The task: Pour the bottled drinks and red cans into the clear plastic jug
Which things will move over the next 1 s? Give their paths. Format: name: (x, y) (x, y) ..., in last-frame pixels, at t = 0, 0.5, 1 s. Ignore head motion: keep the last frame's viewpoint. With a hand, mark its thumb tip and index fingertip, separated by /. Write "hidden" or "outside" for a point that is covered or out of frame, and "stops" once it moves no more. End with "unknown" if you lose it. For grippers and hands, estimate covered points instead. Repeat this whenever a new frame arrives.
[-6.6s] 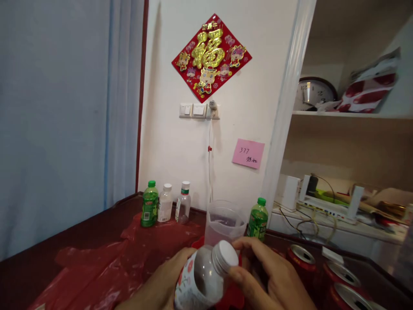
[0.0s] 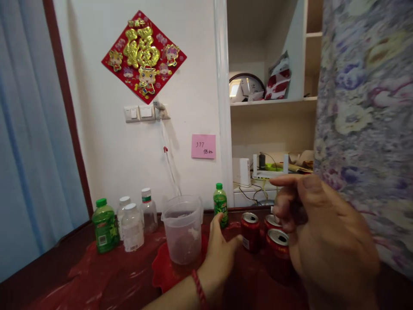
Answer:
small green tea bottle: (220, 206) (224, 203) (228, 201)
green bottle cap: (219, 186) (222, 183) (225, 180)
right hand: (305, 175)/(273, 181) (317, 169)/(284, 179) (293, 172)/(270, 180)

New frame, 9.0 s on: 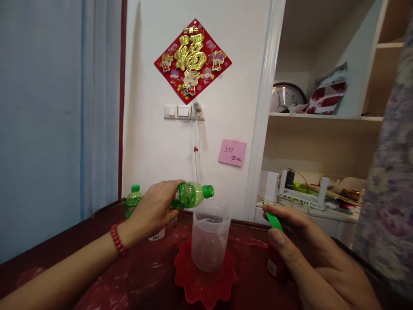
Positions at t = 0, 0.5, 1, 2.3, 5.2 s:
small green tea bottle: (181, 196) (175, 186) (186, 178) (203, 181) (170, 189)
green bottle cap: (274, 221) (272, 222) (272, 221) (273, 221) (177, 162)
left hand: (175, 205)/(185, 186) (171, 188)/(188, 181) (188, 180)/(201, 180) (203, 183)/(215, 186) (177, 201)/(174, 179)

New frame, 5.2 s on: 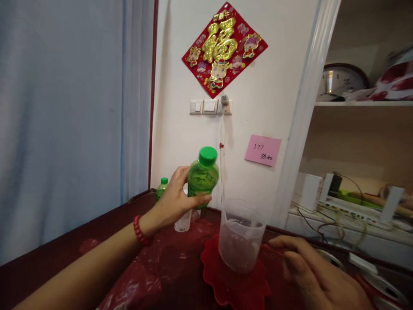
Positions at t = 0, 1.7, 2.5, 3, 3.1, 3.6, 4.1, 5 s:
small green tea bottle: (202, 183) (212, 207) (232, 218) stops
green bottle cap: (208, 156) (212, 186) (216, 187) (216, 187) (216, 187) hidden hidden hidden
red drink can: (329, 263) (329, 263) (325, 277) (293, 301) (282, 296) (220, 204) (220, 193) (223, 192)
left hand: (209, 196)/(204, 174) (212, 214)/(207, 201) (265, 267)/(261, 245) outside/(282, 257) outside/(279, 254) (228, 227)/(219, 190) (211, 201)/(224, 187) (213, 196)/(227, 187)

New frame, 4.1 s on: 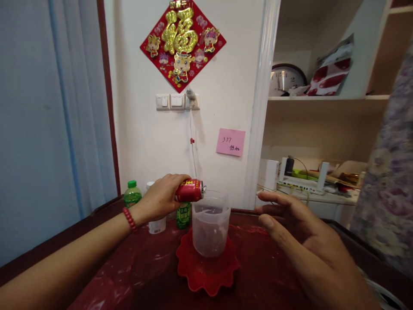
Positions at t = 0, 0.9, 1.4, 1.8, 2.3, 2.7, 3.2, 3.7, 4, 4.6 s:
red drink can: (187, 190) (190, 189) (192, 189) (194, 190) (196, 190) (199, 192) (203, 195) (205, 196) (208, 198) (208, 200)
left hand: (179, 199)/(192, 183) (181, 194)/(196, 183) (180, 192)/(197, 183) (181, 190)/(199, 183) (182, 188)/(200, 184) (190, 186)/(204, 185) (198, 186)/(207, 189) (203, 189)/(208, 191) (207, 191)/(210, 196) (208, 194)/(211, 199)

